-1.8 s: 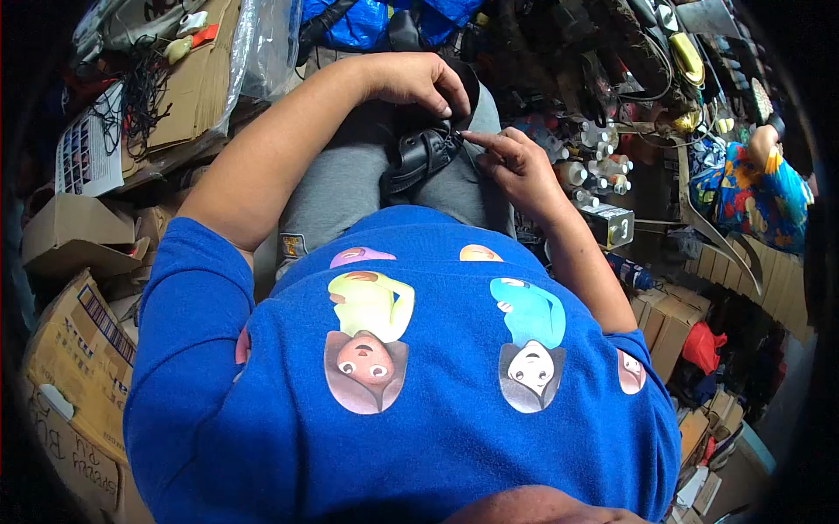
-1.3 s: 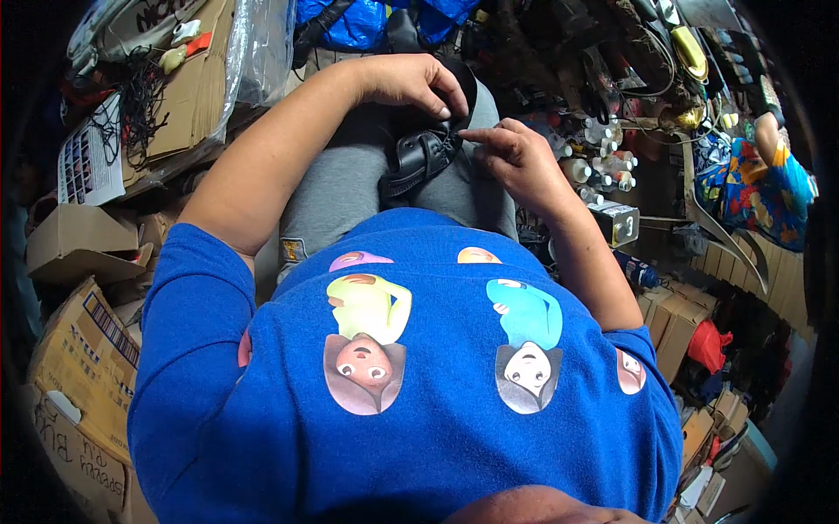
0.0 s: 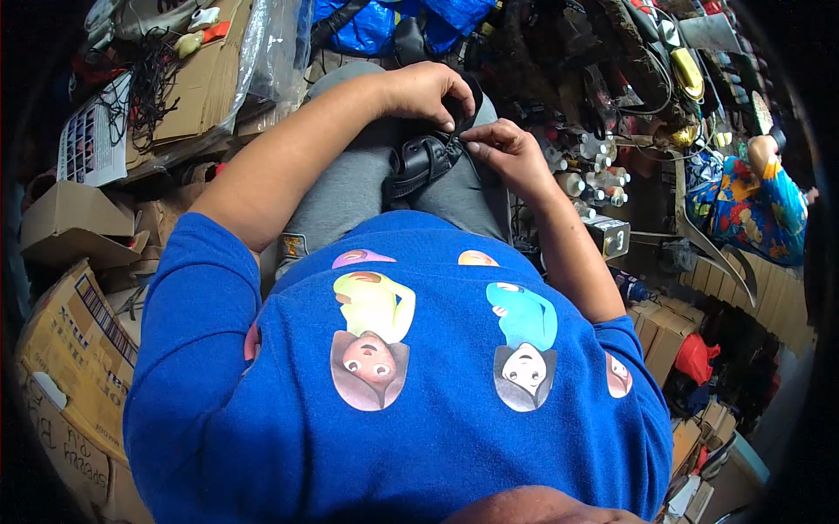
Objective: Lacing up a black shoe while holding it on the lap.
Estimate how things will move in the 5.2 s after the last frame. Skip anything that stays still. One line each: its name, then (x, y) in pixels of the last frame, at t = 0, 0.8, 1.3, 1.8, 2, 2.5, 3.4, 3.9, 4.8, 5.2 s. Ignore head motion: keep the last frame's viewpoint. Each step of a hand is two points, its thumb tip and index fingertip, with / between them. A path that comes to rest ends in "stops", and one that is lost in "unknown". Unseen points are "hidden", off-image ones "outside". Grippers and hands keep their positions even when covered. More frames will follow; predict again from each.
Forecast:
left hand: (444, 132)/(468, 118) (385, 124)/(408, 113) (429, 129)/(436, 125) (420, 126)/(436, 124) (411, 119)/(428, 114) (415, 125)/(429, 120) (422, 127)/(437, 126) (422, 128)/(438, 127) (405, 125)/(438, 127) (403, 122)/(438, 129)
right hand: (470, 151)/(464, 138) (479, 167)/(463, 145) (481, 172)/(464, 146) (497, 157)/(469, 140) (494, 158)/(468, 141) (488, 168)/(466, 147) (487, 155)/(468, 141) stops

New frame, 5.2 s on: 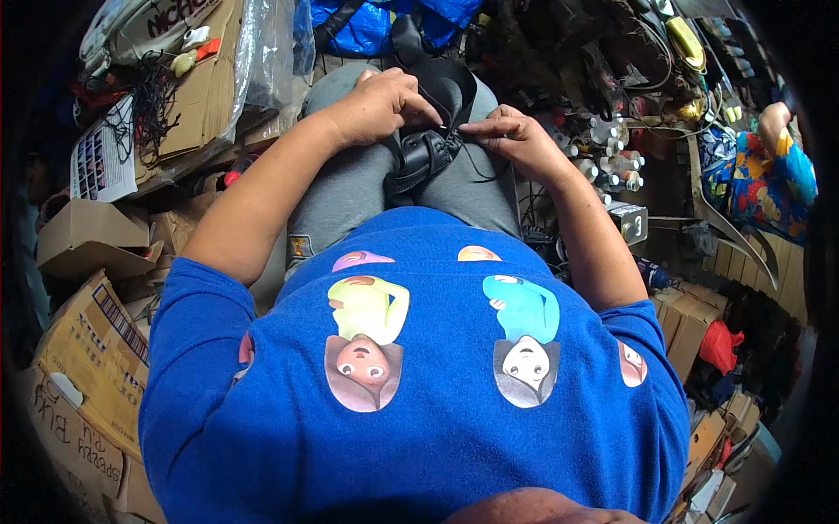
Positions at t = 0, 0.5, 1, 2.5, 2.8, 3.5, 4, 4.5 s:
left hand: (399, 119)/(435, 122) (420, 131)/(431, 125) (426, 130)/(429, 119) (411, 122)/(421, 115) (327, 116)/(340, 110) (296, 117)/(292, 113) (92, 142)/(89, 124) (320, 124)/(313, 122)
right hand: (484, 148)/(463, 131) (478, 151)/(462, 131) (468, 146)/(462, 127) (479, 131)/(477, 129) (520, 140)/(517, 136) (519, 138)/(509, 135) (633, 204)/(638, 189) (493, 148)/(505, 144)

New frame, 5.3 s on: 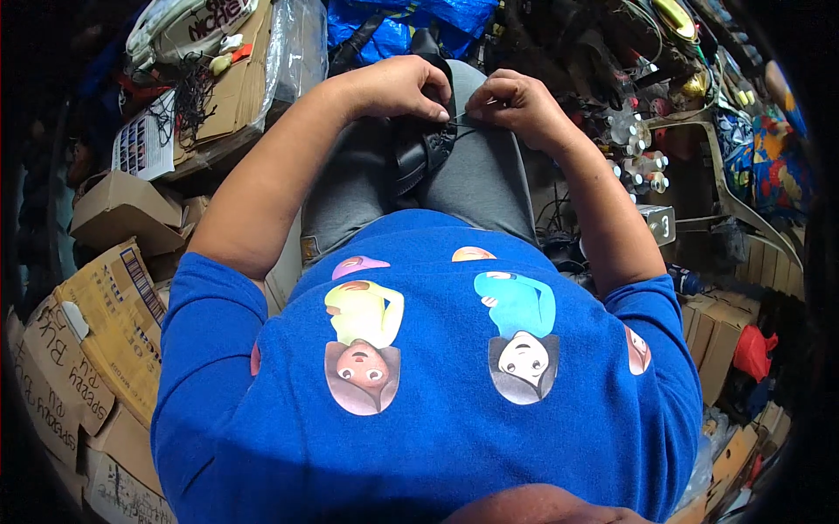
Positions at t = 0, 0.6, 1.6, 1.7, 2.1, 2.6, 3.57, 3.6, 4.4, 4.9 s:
black leather shoe: (423, 134) (422, 132) (415, 125) (415, 125) (415, 125) (415, 125) (441, 129) (439, 126) (432, 120) (421, 117)
black shoelace: (459, 126) (445, 125) (442, 127) (441, 125) (450, 124) (452, 124) (466, 130) (467, 129) (477, 131) (477, 130)
left hand: (439, 120)/(432, 100) (433, 121)/(448, 114) (347, 145)/(340, 139) (318, 141)/(308, 144) (336, 153)/(335, 158) (290, 66)/(286, 92) (426, 145)/(411, 126) (410, 120)/(398, 106) (465, 105)/(471, 88) (464, 107)/(475, 101)
right hand: (477, 114)/(469, 105) (469, 132)/(460, 122) (480, 138)/(488, 125) (495, 110)/(507, 109) (558, 72)/(554, 91) (569, 104)/(563, 134) (482, 112)/(500, 103) (485, 110)/(503, 102) (505, 133)/(497, 124) (498, 126)/(487, 118)

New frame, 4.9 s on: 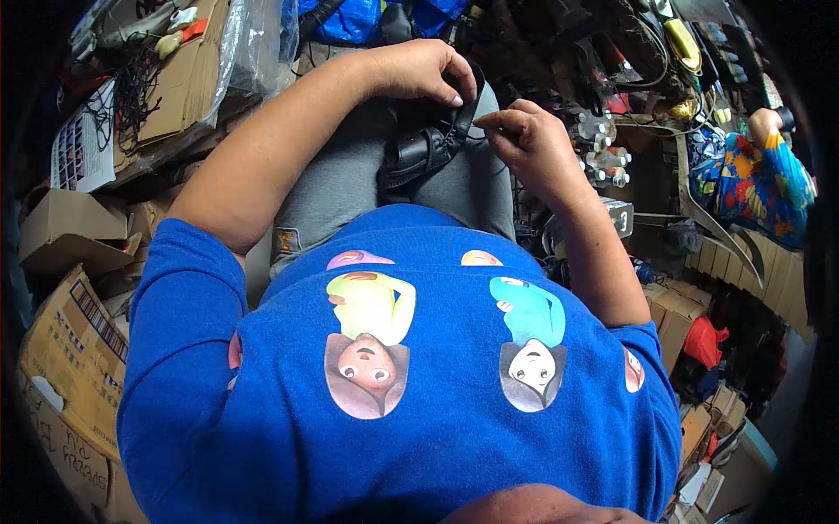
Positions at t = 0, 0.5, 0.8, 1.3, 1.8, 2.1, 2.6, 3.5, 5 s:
black shoelace: (469, 135) (464, 130) (459, 127) (448, 121) (452, 126) (453, 127) (454, 129) (452, 128) (479, 129)
left hand: (458, 108)/(468, 102) (449, 113)/(470, 102) (442, 113)/(468, 101) (393, 117)/(413, 105) (418, 118)/(431, 110) (415, 115)/(430, 110) (409, 116)/(430, 114) (413, 127)/(429, 114) (434, 115)/(437, 109)
right hand: (493, 134)/(482, 123) (491, 140)/(475, 123) (471, 135)/(465, 123) (486, 152)/(466, 129) (497, 139)/(468, 123) (490, 134)/(466, 122) (486, 135)/(466, 124) (482, 143)/(464, 122) (514, 153)/(518, 150)

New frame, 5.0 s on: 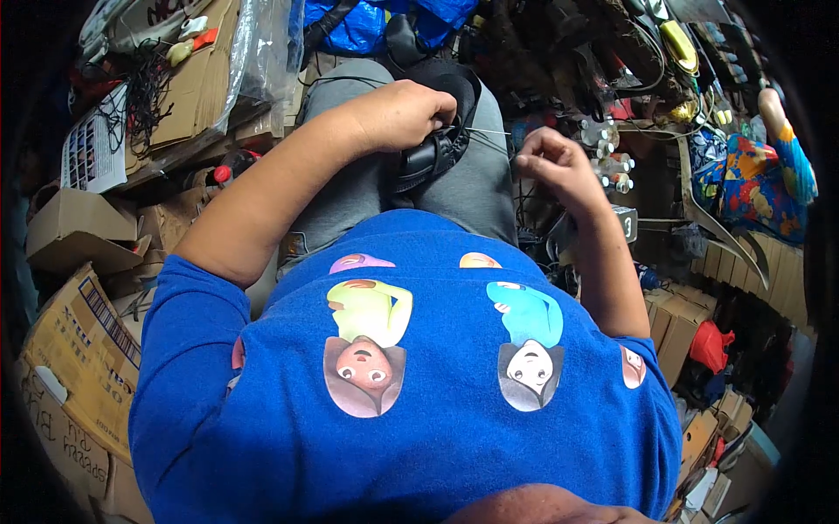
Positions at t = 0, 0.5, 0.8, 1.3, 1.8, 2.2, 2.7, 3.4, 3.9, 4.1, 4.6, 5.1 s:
black shoelace: (482, 136) (482, 132) (461, 131) (455, 134) (465, 128) (458, 126) (476, 140) (480, 135) (466, 130) (464, 131) (453, 133) (450, 133)
left hand: (438, 123)/(441, 117) (433, 125)/(436, 119) (407, 122)/(417, 115) (254, 129)/(263, 115) outside/(271, 14) (76, 114)/(73, 104) (380, 123)/(405, 86) (459, 127)/(453, 108) (456, 121)/(457, 117) (456, 120)/(457, 117) (445, 122)/(458, 118) (434, 124)/(454, 122)
right hand: (516, 160)/(521, 156) (503, 117)/(507, 112) (482, 127)/(477, 124) (539, 152)/(536, 145) (626, 73)/(609, 71) (631, 193)/(629, 184) (496, 159)/(495, 131) (509, 135)/(505, 119) (484, 133)/(480, 122) (482, 135)/(476, 123) (471, 149)/(466, 134) (480, 136)/(466, 134)

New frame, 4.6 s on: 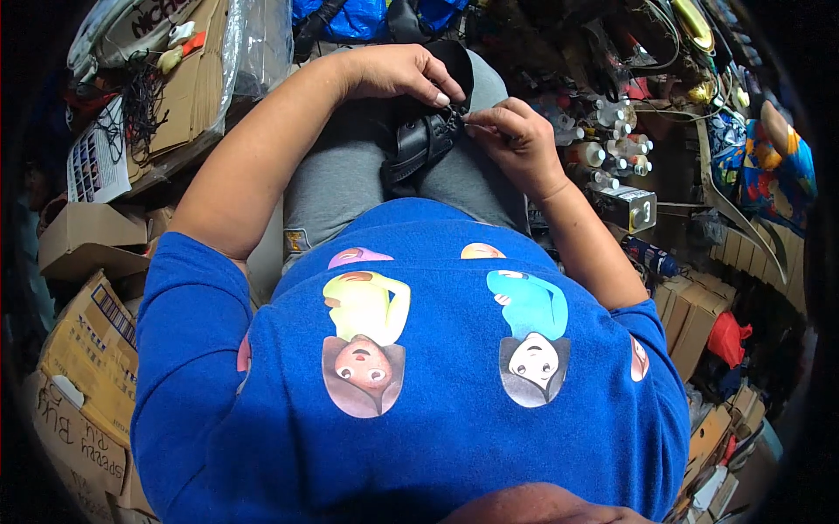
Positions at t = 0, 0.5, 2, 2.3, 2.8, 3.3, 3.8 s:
black shoelace: (456, 118) (453, 118) (465, 117) (465, 116) (482, 112) stops
left hand: (447, 107)/(462, 102) (436, 109)/(458, 106) (441, 112)/(447, 101) (419, 106)/(433, 95) (438, 116)/(451, 110) (426, 111)/(443, 95) (438, 123)/(440, 116)
right hand: (476, 134)/(470, 119) (484, 120)/(469, 118) (479, 114)/(484, 107) (486, 118)/(491, 111) (518, 78)/(512, 82) (514, 76)/(502, 79) (497, 100)/(492, 96)

